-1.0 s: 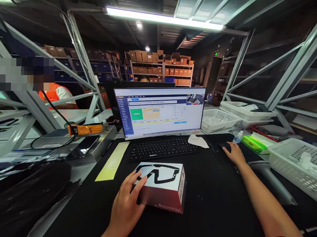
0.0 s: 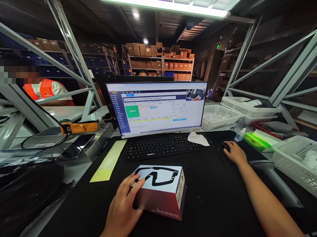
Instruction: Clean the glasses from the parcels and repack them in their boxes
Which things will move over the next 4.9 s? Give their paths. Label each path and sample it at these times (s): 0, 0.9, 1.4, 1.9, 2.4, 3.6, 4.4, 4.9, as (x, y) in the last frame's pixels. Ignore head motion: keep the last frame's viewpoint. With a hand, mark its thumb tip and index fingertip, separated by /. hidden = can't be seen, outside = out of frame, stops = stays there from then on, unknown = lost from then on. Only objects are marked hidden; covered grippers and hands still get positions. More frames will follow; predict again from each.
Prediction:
left hand: (136, 194)/(144, 180) (135, 195)/(145, 181) (136, 195)/(146, 182) (137, 195)/(147, 182) (139, 194)/(147, 183) (140, 196)/(149, 185) stops

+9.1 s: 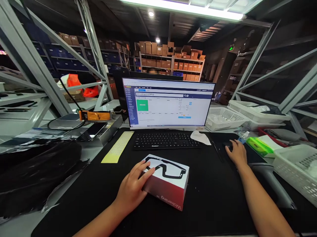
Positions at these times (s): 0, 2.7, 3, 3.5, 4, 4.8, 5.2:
red and white glasses box: (165, 180) (203, 186) (174, 169) (182, 175) (181, 169) stops
yellow sticker sheet: (118, 147) (118, 147) (118, 147) (121, 147) (123, 144) stops
left hand: (144, 180)/(155, 170) outside/(188, 184) (180, 214)/(163, 177) (122, 157)/(118, 152) (114, 156)/(109, 153) (114, 154)/(108, 152) (115, 153)/(111, 152)
right hand: (228, 147)/(230, 142) (216, 227)/(197, 198) (180, 194)/(172, 176) (183, 175)/(178, 168) (164, 147)/(162, 143) (140, 155)/(136, 156) (137, 157)/(133, 158)

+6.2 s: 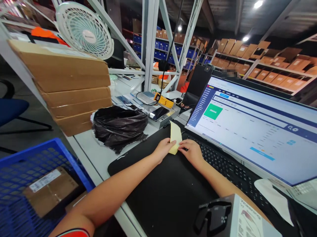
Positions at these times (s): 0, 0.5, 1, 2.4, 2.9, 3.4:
red and white glasses box: (233, 218) (233, 218) (233, 218) (227, 233) outside (208, 206)
left hand: (179, 143)/(176, 142) (176, 143)/(176, 144) (177, 143)/(177, 144) outside/(213, 200) outside/(212, 202) outside/(209, 200)
right hand: (178, 148)/(177, 148) (176, 150)/(176, 150) (176, 150)/(177, 153) outside outside outside

